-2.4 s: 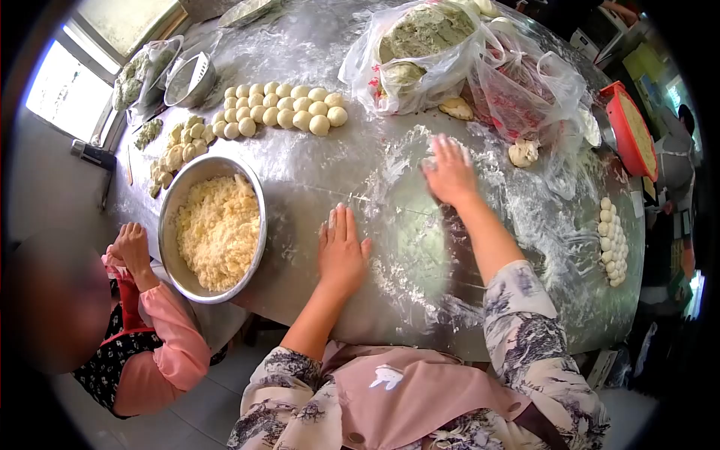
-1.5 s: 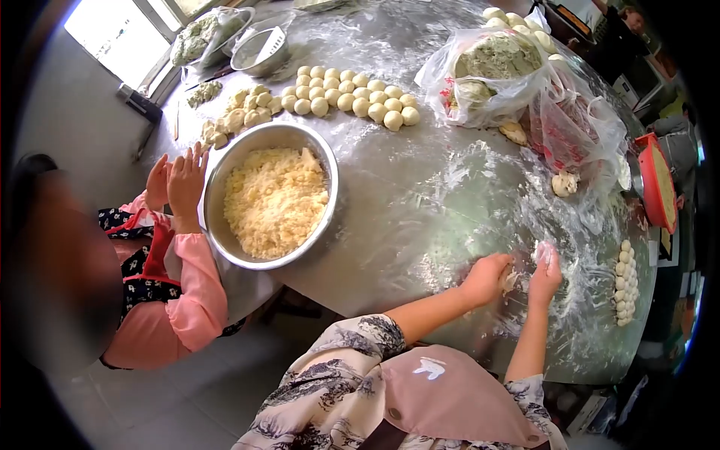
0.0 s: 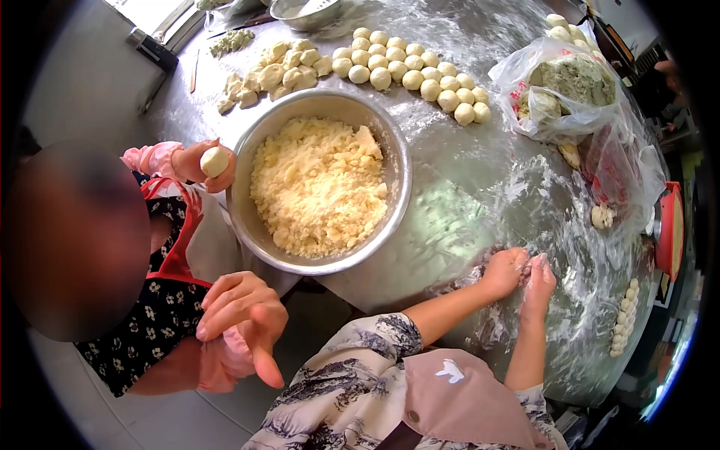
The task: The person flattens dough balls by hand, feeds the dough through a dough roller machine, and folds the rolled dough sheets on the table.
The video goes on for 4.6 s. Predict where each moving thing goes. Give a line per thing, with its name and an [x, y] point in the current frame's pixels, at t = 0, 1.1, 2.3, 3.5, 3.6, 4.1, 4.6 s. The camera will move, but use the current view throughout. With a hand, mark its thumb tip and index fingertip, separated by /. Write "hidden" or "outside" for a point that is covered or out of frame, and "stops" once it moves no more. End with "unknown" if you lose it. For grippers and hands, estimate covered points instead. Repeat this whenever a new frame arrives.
left hand: [527, 251]/[522, 269] [548, 272]/[543, 287] [557, 294]/[544, 315] [555, 301]/[565, 286] [560, 306]/[572, 287] [578, 280]/[572, 298] [546, 263]/[544, 287]
right hand: [539, 256]/[529, 265] [560, 275]/[544, 258] [572, 293]/[553, 297] [574, 302]/[562, 279] [581, 303]/[561, 282] [557, 278]/[554, 272] [549, 303]/[550, 297]

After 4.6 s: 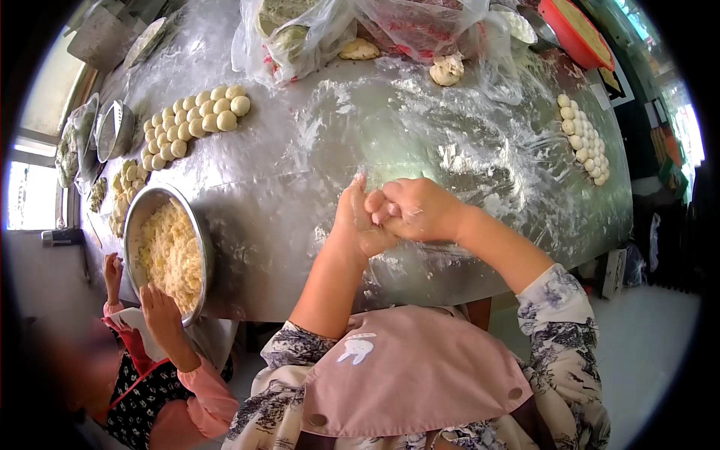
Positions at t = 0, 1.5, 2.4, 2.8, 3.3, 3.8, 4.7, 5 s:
left hand: [364, 176]/[365, 204] [385, 137]/[397, 180] [388, 154]/[395, 178] [436, 212]/[428, 167] [408, 170]/[415, 203] [368, 173]/[368, 192] [314, 173]/[329, 197] [241, 189]/[288, 185]
right hand: [389, 214]/[387, 207] [461, 163]/[372, 176] [487, 162]/[405, 143] [474, 158]/[390, 151] [382, 190]/[389, 187] [383, 200]/[390, 193] [386, 196]/[369, 195] [309, 329]/[289, 302]

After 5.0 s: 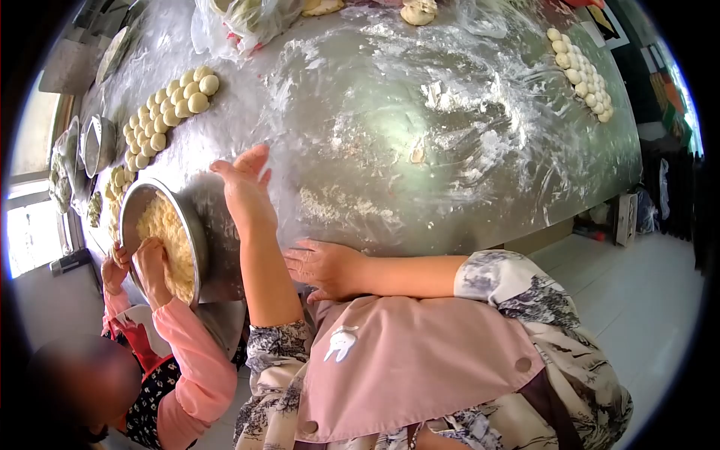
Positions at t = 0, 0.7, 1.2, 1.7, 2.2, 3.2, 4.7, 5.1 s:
left hand: [211, 163]/[260, 149] [265, 168]/[258, 156] [282, 169]/[277, 159] [266, 215]/[251, 208] [183, 286]/[196, 269] [185, 294]/[180, 279] [303, 172]/[309, 186] [301, 165]/[311, 186]
right hand: [308, 299]/[283, 272] [309, 237]/[298, 202] [474, 86]/[489, 63] [495, 107]/[502, 80] [331, 147]/[320, 115] [187, 228]/[198, 226] [349, 134]/[352, 161] [335, 153]/[328, 158]

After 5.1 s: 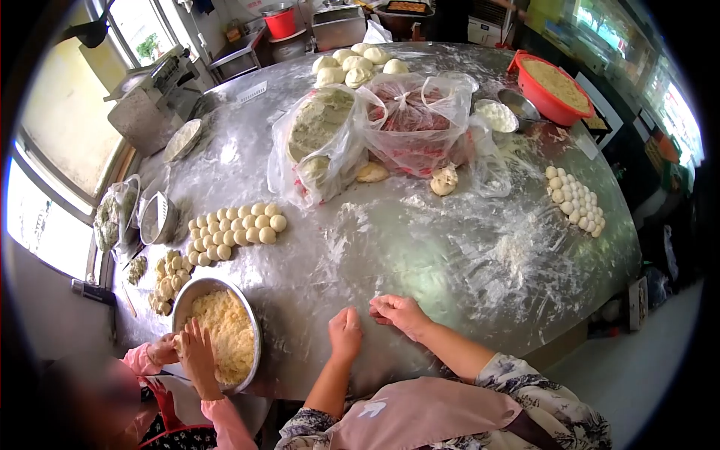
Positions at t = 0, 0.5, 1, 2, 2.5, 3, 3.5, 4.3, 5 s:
left hand: [352, 308]/[357, 324] [360, 310]/[360, 317] [355, 307]/[359, 320] [369, 340]/[352, 321] [370, 340]/[351, 322] [451, 338]/[439, 310] [446, 332]/[443, 308] [452, 328]/[437, 305] [632, 244]/[628, 231]
right hand: [378, 302]/[371, 305] [371, 306]/[378, 318] [414, 312]/[413, 295] [494, 330]/[503, 313] [495, 333]/[503, 319] [502, 338]/[514, 326] [505, 343]/[517, 328] [557, 311]/[558, 303] [653, 263]/[650, 271]

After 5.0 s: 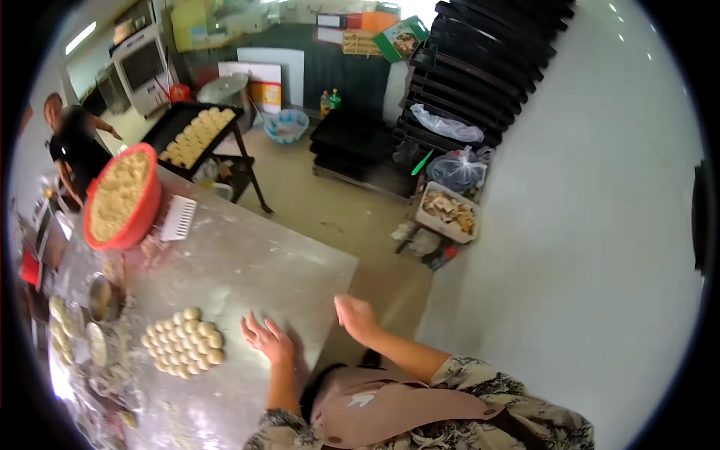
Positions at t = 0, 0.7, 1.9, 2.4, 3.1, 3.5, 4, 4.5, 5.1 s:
left hand: [268, 321]/[248, 313] [276, 302]/[258, 301] [187, 93]/[195, 89] [175, 93]/[179, 87] [139, 112]/[141, 107] [131, 120]/[133, 113] [87, 169]/[87, 166] [45, 254]/[46, 248] [44, 332]/[44, 327]
right hand: [338, 299]/[340, 316] [410, 130]/[414, 137] [276, 52]/[277, 51] [207, 51]/[210, 49] [137, 96]/[139, 93] [99, 135]/[100, 130] [68, 195]/[69, 190] [48, 243]/[48, 239] unknown

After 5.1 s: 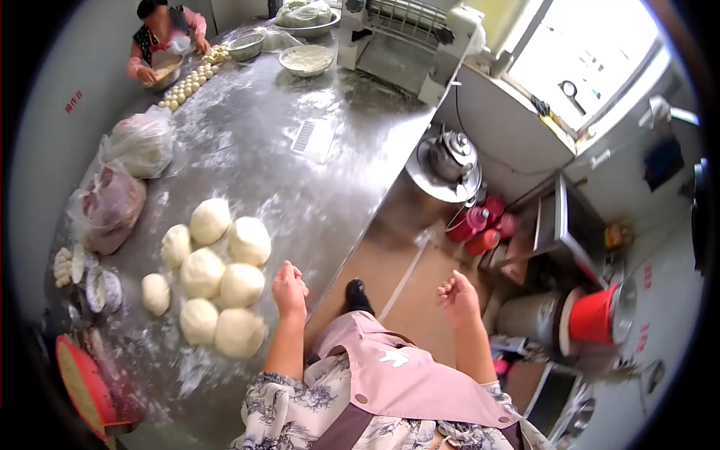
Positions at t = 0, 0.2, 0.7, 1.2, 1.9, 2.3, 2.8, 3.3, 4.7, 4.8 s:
white slotted plastic dough scraper: [313, 137] [313, 137] [315, 129] [323, 120] [291, 147] [255, 178] [258, 142] [270, 65] stops
left hand: [286, 256]/[296, 269] [315, 195]/[301, 196] [320, 148]/[290, 142] [327, 134]/[293, 128] [286, 178]/[285, 185] [247, 216]/[248, 217] [250, 185]/[251, 187] [262, 92]/[256, 101] [345, 167]/[317, 153] [345, 167]/[317, 154]
right hand: [456, 270]/[454, 282] [447, 186]/[447, 196] [329, 64]/[331, 65] [309, 65]/[316, 66] [315, 189]/[293, 178] [342, 118]/[346, 105] [281, 130]/[274, 122] [316, 102]/[312, 89] [393, 117]/[390, 119] [415, 114]/[410, 120]

